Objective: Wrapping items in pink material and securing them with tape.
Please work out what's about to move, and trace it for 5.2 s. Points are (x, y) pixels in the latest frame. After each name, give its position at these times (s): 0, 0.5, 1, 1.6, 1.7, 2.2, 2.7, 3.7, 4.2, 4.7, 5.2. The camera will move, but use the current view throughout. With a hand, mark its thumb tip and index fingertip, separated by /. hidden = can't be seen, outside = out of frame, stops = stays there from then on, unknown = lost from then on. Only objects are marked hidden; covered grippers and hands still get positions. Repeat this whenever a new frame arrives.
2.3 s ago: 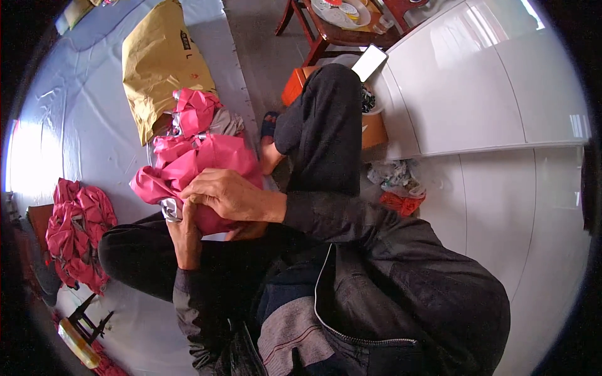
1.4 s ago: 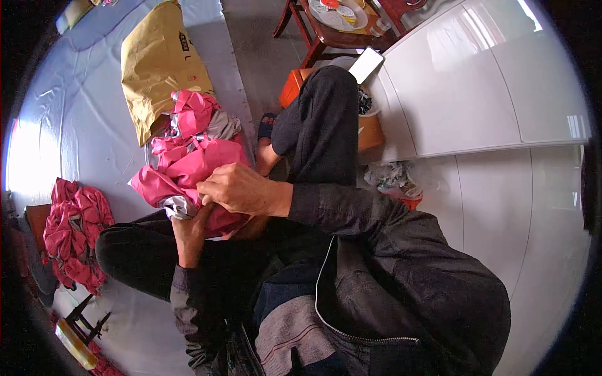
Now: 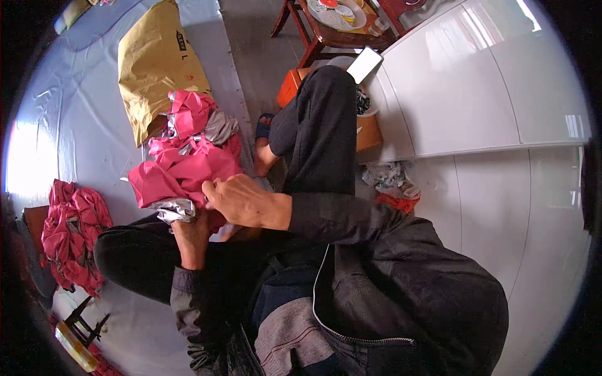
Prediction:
right hand: (207, 203)/(217, 192) (207, 199)/(225, 211) (215, 202)/(222, 192) (216, 203)/(228, 194) (216, 203)/(227, 195) (219, 201)/(229, 192) (218, 200)/(228, 196) (217, 200)/(230, 197) (215, 195)/(226, 205) (214, 195)/(226, 204) (215, 197)/(222, 196)

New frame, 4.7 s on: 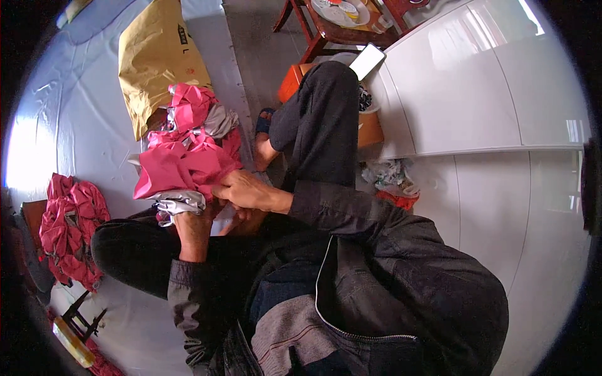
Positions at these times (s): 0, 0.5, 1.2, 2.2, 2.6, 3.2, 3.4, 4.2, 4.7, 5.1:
pink fabric with silver lining: (185, 170) (185, 171) (184, 171) (193, 176) (195, 175) (198, 173) (196, 170) (195, 171) (213, 169) (214, 150)
left hand: (208, 203)/(200, 201) (207, 199)/(198, 201) (206, 197)/(197, 200) (212, 190)/(205, 186) (213, 198)/(206, 190) (226, 188)/(219, 182) (222, 183)/(212, 182) (220, 185)/(214, 176) (180, 194)/(173, 185) (178, 187)/(181, 180)
right hand: (213, 190)/(224, 199) (213, 192)/(221, 191) (211, 192)/(218, 191) (211, 174)/(208, 166) (205, 199)/(194, 176) (219, 181)/(211, 168) (224, 175)/(216, 162) (225, 172)/(224, 160) (244, 148)/(244, 138) (263, 112)/(265, 106)

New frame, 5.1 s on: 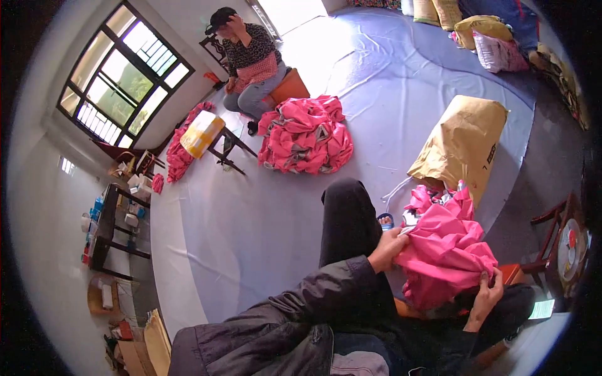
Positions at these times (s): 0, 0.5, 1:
left hand: (408, 236)/(412, 236) (414, 227)/(416, 230) (410, 220)/(417, 222)
right hand: (485, 271)/(488, 269) (499, 269)/(502, 266) (502, 270)/(507, 266)

